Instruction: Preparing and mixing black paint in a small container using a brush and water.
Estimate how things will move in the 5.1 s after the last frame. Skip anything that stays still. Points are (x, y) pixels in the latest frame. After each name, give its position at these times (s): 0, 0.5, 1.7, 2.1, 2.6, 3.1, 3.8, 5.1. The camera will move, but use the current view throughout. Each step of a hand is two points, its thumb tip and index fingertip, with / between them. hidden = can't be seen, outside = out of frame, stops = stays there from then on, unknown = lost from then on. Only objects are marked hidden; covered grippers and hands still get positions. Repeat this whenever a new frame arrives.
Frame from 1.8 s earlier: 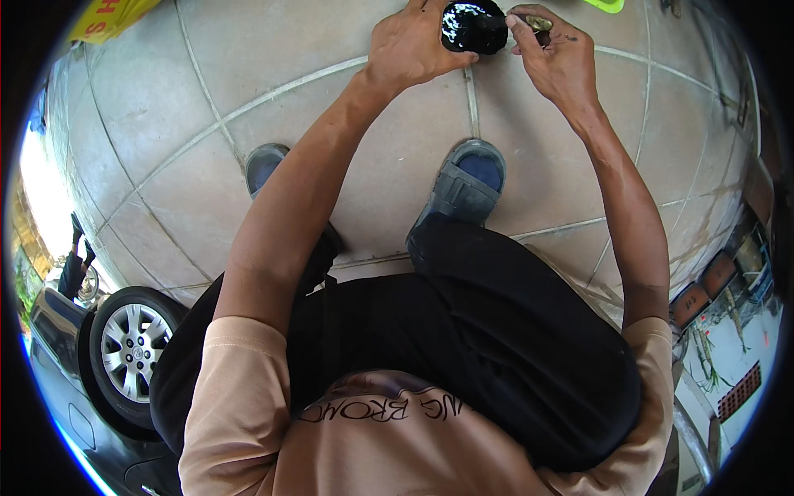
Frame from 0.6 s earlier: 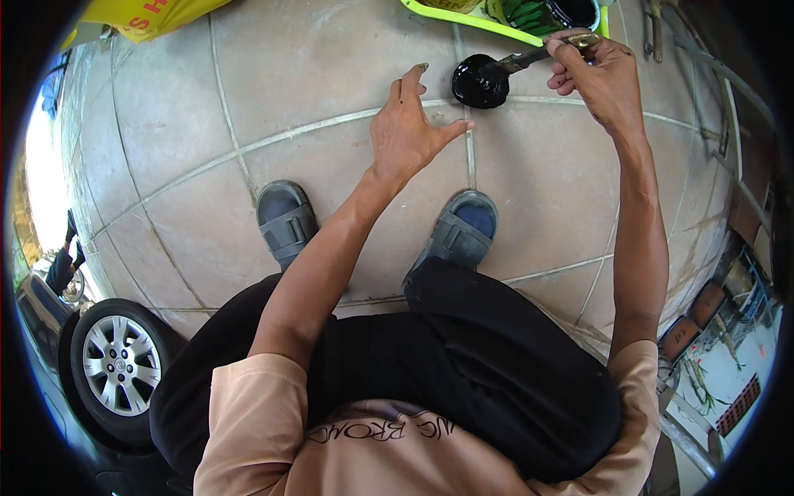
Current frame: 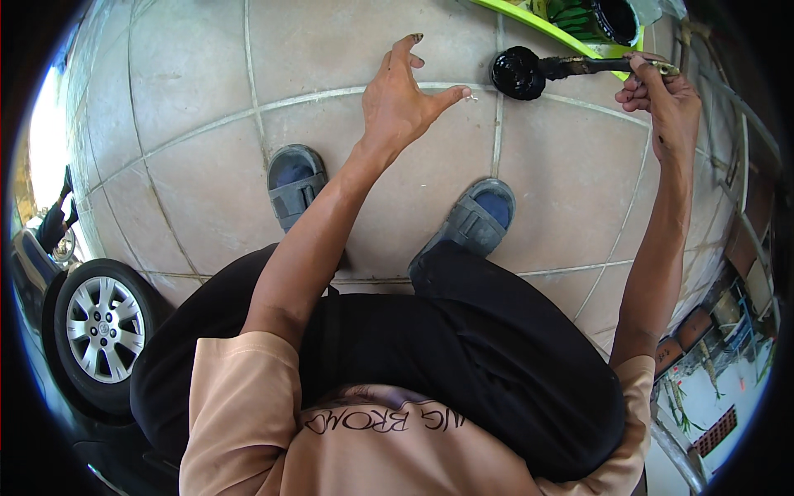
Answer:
paintbrush with dark handle: (598, 64) (546, 44) (542, 34) stops
green can of black paint: (595, 19) (595, 19) (595, 19) (595, 19) (594, 17) (597, 20) (609, 23) (680, 56)
left hand: (464, 97)/(413, 41) (452, 97)/(411, 48) (434, 85)/(398, 43) (452, 66)/(420, 30) (443, 59)/(409, 30) (445, 67)/(414, 39) (485, 69)/(457, 29) (626, 105)/outside
right hand: (630, 55)/(624, 56) (548, 37)/(548, 43) (537, 30)/(556, 32) (577, 39)/(637, 56) (552, 20)/(619, 36) (557, 23)/(626, 38) (574, 23)/(641, 40) (625, 84)/(737, 101)

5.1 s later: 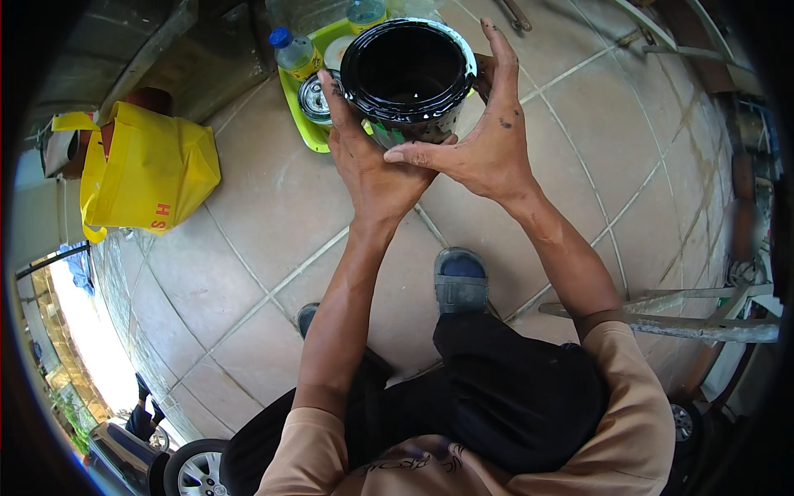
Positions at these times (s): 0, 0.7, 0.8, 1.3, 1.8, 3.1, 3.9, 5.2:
green can of black paint: (407, 82) (426, 155) (424, 158) (427, 174) (408, 173) (398, 175) (394, 179) (428, 173)
left hand: (445, 138)/(318, 77) (443, 233)/(369, 110) (417, 251)/(363, 123) (288, 327)/(228, 274) (253, 330)/(203, 309) unknown
right hand: (395, 153)/(485, 25) (456, 228)/(445, 103) (461, 217)/(454, 104) (472, 195)/(456, 125) (468, 182)/(440, 127) (465, 182)/(433, 124) (462, 182)/(429, 126) (456, 199)/(456, 135)

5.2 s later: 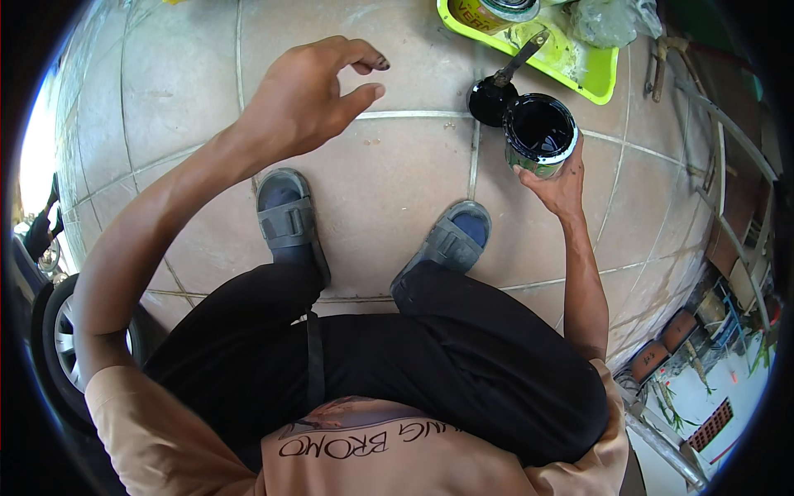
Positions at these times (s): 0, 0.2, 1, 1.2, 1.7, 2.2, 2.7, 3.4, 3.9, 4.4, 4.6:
paintbrush with dark handle: (517, 61) (517, 61) (519, 63) (519, 64) (521, 64) (518, 56) (536, 53) (542, 61) (541, 58) (498, 50) (496, 58)
green can of black paint: (540, 135) (537, 136) (543, 142) (543, 143) (542, 144) (548, 146) (554, 143) (557, 140) (557, 138) (560, 144) (570, 149)
left hand: (371, 92)/(374, 65) (456, 76)/(441, 62) (517, 78)/(495, 64) (517, 78)/(500, 65) (523, 74)/(504, 66) (523, 69)/(509, 57) (537, 73)/(524, 53) (543, 81)/(528, 51) (543, 79)/(527, 51) (512, 66)/(496, 44) (499, 61)/(488, 54)

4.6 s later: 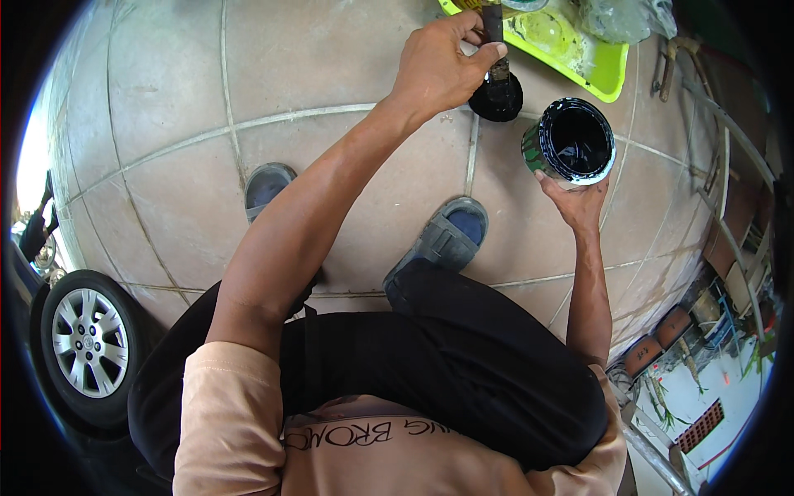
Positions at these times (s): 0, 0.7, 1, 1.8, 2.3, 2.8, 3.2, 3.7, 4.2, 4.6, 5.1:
paintbrush with dark handle: (495, 47) (475, 54) (471, 58) (481, 71) (523, 112) (514, 120) (504, 126) (518, 107) (510, 108) stops
green can of black paint: (571, 144) (603, 39) (591, 35) (582, 55) stops
left hand: (499, 50)/(486, 42) (482, 62)/(474, 55) (480, 69)/(472, 60) (484, 82)/(478, 72) (504, 118)/(508, 85) (469, 126)/(460, 60) (472, 118)/(464, 63) (475, 124)/(467, 63) (476, 124)/(476, 62) stops
right hand: (536, 175)/(589, 134) (569, 55)/(623, 38) (562, 51)/(611, 31) (593, 91)/(659, 68) (517, 120)/(525, 103) (510, 133)/(516, 113) (503, 142)/(507, 123) (532, 104)/(524, 104) (510, 108)/(511, 104) (508, 115)/(514, 100) (502, 124)/(507, 105)

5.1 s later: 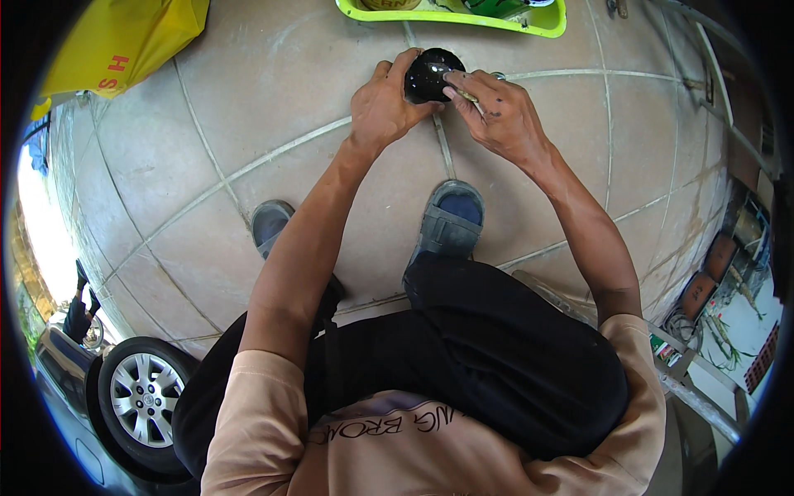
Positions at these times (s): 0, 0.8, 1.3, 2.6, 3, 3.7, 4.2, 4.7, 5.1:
paintbrush with dark handle: (454, 84) (464, 99) (471, 81) (464, 67) (466, 78) (467, 91) (469, 97) (465, 95) (458, 95)
left hand: (438, 103)/(418, 51) (440, 105)/(418, 51) (444, 109)/(417, 51) (440, 107)/(418, 52) (440, 108)/(418, 54) (441, 112)/(413, 52) (439, 113)/(410, 54) (407, 89)/(358, 33) outside
right hand: (453, 99)/(450, 80) (463, 112)/(462, 94) (472, 72)/(468, 73) (454, 66)/(455, 65) (458, 78)/(460, 72) (468, 106)/(466, 89) (470, 108)/(468, 87) (464, 108)/(463, 90) (459, 108)/(457, 89)

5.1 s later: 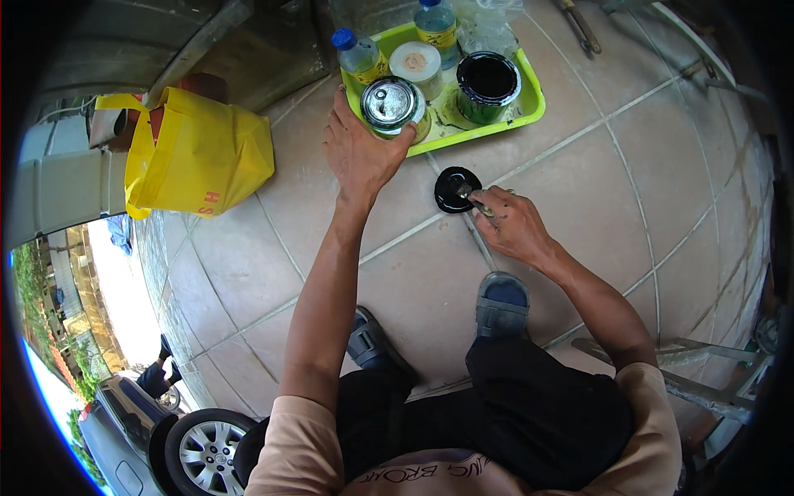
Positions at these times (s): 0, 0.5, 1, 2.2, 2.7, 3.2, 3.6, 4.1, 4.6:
paintbrush with dark handle: (475, 201) (475, 200) hidden (474, 201) (474, 205) (475, 206) (474, 207) (477, 198) (493, 169)
green paint can lid with stained underside: (390, 102) (391, 98) (395, 102) (395, 104) (479, 67) (486, 75) stops
left hand: (407, 127)/(340, 87) (415, 117)/(347, 76) (416, 123)/(352, 73) (416, 127)/(370, 79) (499, 91)/(446, 37) (502, 103)/(457, 54) (504, 108)/(464, 65) (435, 234)/(415, 202) (430, 211)/(432, 194)

